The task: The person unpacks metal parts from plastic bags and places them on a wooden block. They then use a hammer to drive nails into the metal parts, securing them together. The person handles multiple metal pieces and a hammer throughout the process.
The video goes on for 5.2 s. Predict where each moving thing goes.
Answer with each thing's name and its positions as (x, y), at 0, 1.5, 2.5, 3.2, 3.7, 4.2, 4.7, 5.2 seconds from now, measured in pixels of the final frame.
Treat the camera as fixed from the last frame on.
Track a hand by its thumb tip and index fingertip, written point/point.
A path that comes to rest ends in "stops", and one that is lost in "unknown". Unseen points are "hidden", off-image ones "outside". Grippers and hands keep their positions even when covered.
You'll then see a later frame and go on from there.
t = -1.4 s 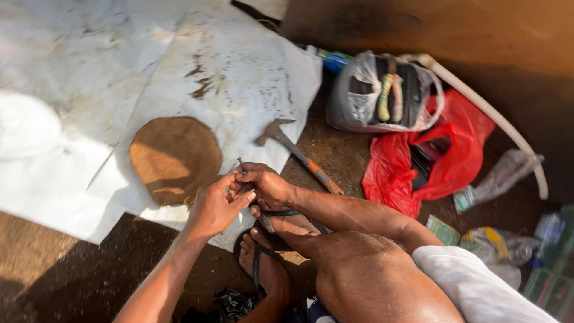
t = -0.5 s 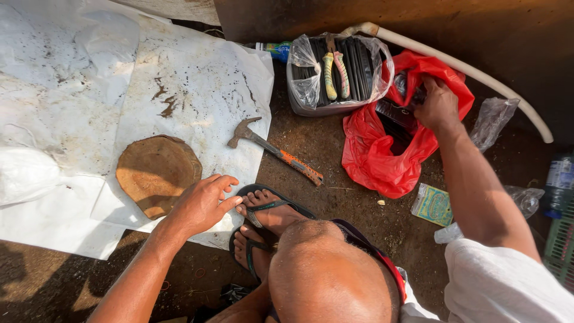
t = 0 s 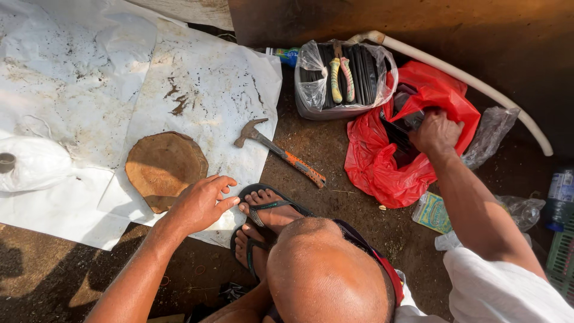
metal nail: hidden hidden hidden hidden (226, 190) (229, 180) (205, 145) (228, 129)
red plastic bag: (408, 135) (413, 125) (331, 147) stops
shiny wrapped packet of black pieces: (413, 117) (280, 138) stops
stack of flat black pieces: (397, 136) (406, 134) (389, 136) (209, 207) (205, 202) (206, 203) (210, 208) (210, 208)
flat black rectangular piece: hidden hidden hidden hidden hidden hidden (197, 180) (179, 174)
left hand: (237, 200)/(233, 186) (230, 197)/(226, 185) (191, 222)/(182, 213) (195, 242)/(174, 214) (215, 221)/(205, 208) (223, 210)/(215, 205) (193, 185)/(187, 179) (191, 181)/(163, 166)
right hand: (409, 137)/(431, 125) (400, 155)/(421, 132) (416, 138)/(423, 115) (229, 177)/(237, 165) (231, 205)/(228, 189) (227, 191)/(225, 187) (206, 163)/(206, 158) (225, 130)/(226, 136)

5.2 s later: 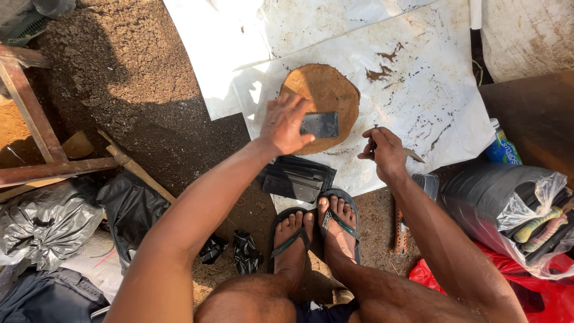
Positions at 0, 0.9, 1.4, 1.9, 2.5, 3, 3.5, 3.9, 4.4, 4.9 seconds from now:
claw hammer with orange handle: (400, 206) (400, 206) (400, 206) (400, 206) (399, 197) (403, 189) (363, 149) (408, 149) (392, 152) (389, 158)
metal nail: (374, 135) (323, 108) (321, 109) (319, 110) (320, 111) (324, 110) (325, 108) (327, 108) (325, 107) (318, 90)
flat black rectangular piece: (309, 126) (307, 122) (305, 121) (302, 119) stops
left hand: (310, 141)/(309, 106) (314, 117)/(317, 113) (323, 116)/(323, 108) (320, 113)/(319, 111) (321, 114)/(320, 110) (323, 115)/(323, 111) (323, 116)/(325, 109) (320, 118)/(325, 110) (322, 115)/(324, 112) (323, 111)/(324, 110)
right hand: (372, 132)/(364, 135) (330, 111)/(329, 109) (326, 112)/(325, 107) (383, 146)/(389, 151) (397, 196)/(403, 196) (389, 176)/(392, 174) (359, 151)/(365, 148) (401, 151)/(398, 153) (384, 152)/(385, 154) (386, 154)/(383, 163)

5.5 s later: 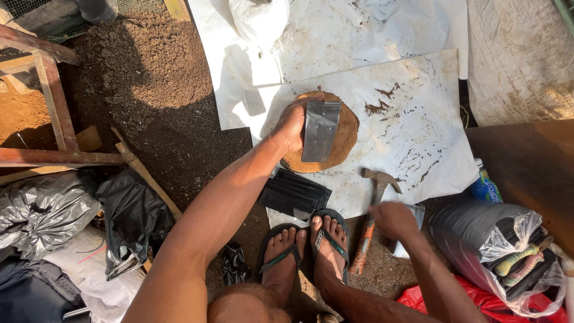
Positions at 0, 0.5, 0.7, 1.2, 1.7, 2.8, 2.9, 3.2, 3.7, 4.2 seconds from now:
metal nail: (319, 92) (341, 130) (286, 103) (297, 128) hidden (294, 120) (295, 120) (298, 120) (286, 108) hidden
flat black rectangular piece: (320, 131) (330, 168) (309, 210) (336, 189) (455, 143) (300, 196) (282, 202) (280, 193) (286, 179) (298, 132)
left hand: (320, 95)/(325, 105) (342, 133)/(342, 145) (294, 106)/(298, 119) (302, 138)/(301, 139) (320, 151)/(304, 153) (304, 125)/(301, 123) (305, 124)/(303, 123) (306, 122)/(307, 122) (296, 109)/(297, 110) (291, 125)/(287, 132)
right hand: (369, 202)/(377, 213) (333, 167)/(337, 164) (314, 218)/(314, 210) (356, 183)/(351, 183) (478, 155)/(477, 151) (313, 188)/(310, 188) (288, 195)/(285, 190) (275, 189)/(274, 188) (286, 170)/(284, 170) (314, 122)/(311, 122)

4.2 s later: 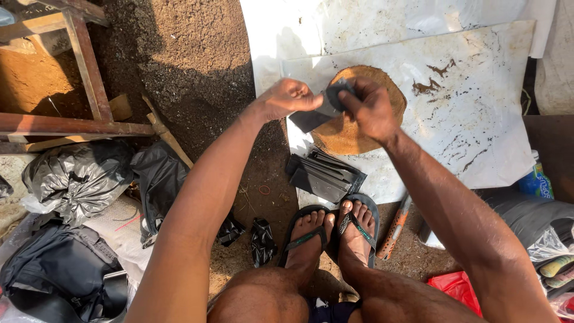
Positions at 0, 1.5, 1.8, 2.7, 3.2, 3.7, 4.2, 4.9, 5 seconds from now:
metal nail: hidden hidden hidden hidden hidden hidden hidden (304, 99) (326, 101)
flat black rectangular piece: (321, 108) (305, 32) stops
flat black rectangular piece: hidden hidden hidden (354, 128) (349, 125) (345, 126) stops
left hand: (315, 100)/(310, 106) (334, 147)/(331, 137) (339, 152)/(338, 140) (332, 135)/(344, 116) (320, 127)/(322, 116) (318, 128)/(317, 122) (319, 124)/(310, 114) (315, 105)/(310, 98) (336, 100)/(340, 93)
right hand: (343, 97)/(338, 97) (330, 202)/(338, 188) (331, 200)/(334, 192) (376, 138)/(378, 124) (375, 134)/(378, 125) (377, 132)/(376, 125) (376, 128)/(381, 126) (370, 128)/(377, 134) (369, 128)/(378, 134)

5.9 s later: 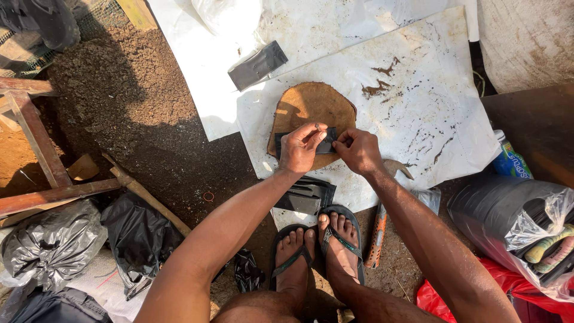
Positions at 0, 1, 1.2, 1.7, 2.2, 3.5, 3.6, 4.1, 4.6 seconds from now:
claw hammer with orange handle: (382, 212) (382, 212) (382, 212) (381, 206) (391, 173) (375, 177) (363, 171) (387, 186) (389, 184)
metal nail: (321, 133) (323, 138) (322, 137) (327, 136) (328, 135) (326, 131) (324, 132) (318, 124) (311, 116)
flat black rectangular piece: (307, 142) (305, 146) (302, 145) (301, 144) (302, 144) (301, 142) (302, 143) (297, 136) (311, 141)
left hand: (324, 134)/(323, 128) (324, 143)/(325, 137) (322, 143)/(325, 137) (323, 139)/(329, 134) (323, 143)/(331, 136) (324, 143)/(329, 134) (323, 142)/(331, 131) (296, 110)/(302, 111) (319, 121)/(321, 121)
right hand: (334, 144)/(340, 145) (333, 147)/(338, 147) (358, 154)/(363, 159) (374, 207)/(379, 208) (385, 178)/(391, 181) (366, 181)/(376, 181) (366, 179)/(372, 182) (381, 175)/(377, 186) (380, 177)/(379, 188)

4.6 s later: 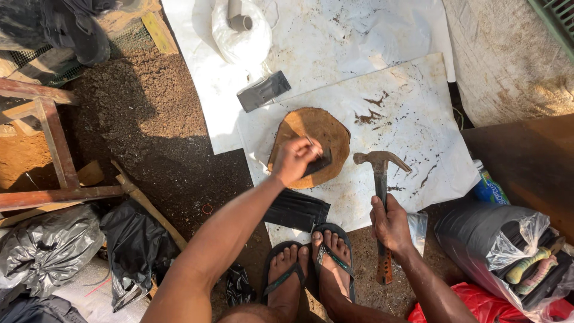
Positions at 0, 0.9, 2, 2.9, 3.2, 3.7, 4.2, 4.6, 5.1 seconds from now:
claw hammer with orange handle: (382, 206) (377, 193) (378, 207) stops
metal nail: (310, 142) hidden hidden hidden hidden hidden (319, 133) (332, 133) (334, 132)
stack of flat black pieces: (296, 211) (296, 211) (296, 211) (315, 214) (313, 210) (302, 202) stops
flat black rectangular piece: (310, 163) (306, 171) hidden (270, 103) stops
flat black rectangular piece: hidden hidden hidden hidden hidden (318, 165) (320, 146) (320, 143) (321, 142)
left hand: (318, 147)/(320, 147) (323, 161)/(325, 158) (275, 140)/(284, 149) (300, 228)/(305, 216) (291, 231)/(298, 216) (302, 166)/(296, 156) (320, 133)/(322, 129) (335, 134)/(335, 131) (336, 135)/(337, 131)
right hand: (374, 199)/(373, 210) (372, 200)/(377, 204) (310, 210)/(312, 208) (323, 238)/(330, 222) (325, 237)/(325, 227) (346, 161)/(349, 150) (343, 171)/(343, 150) (340, 176)/(342, 151) (341, 174)/(343, 148)

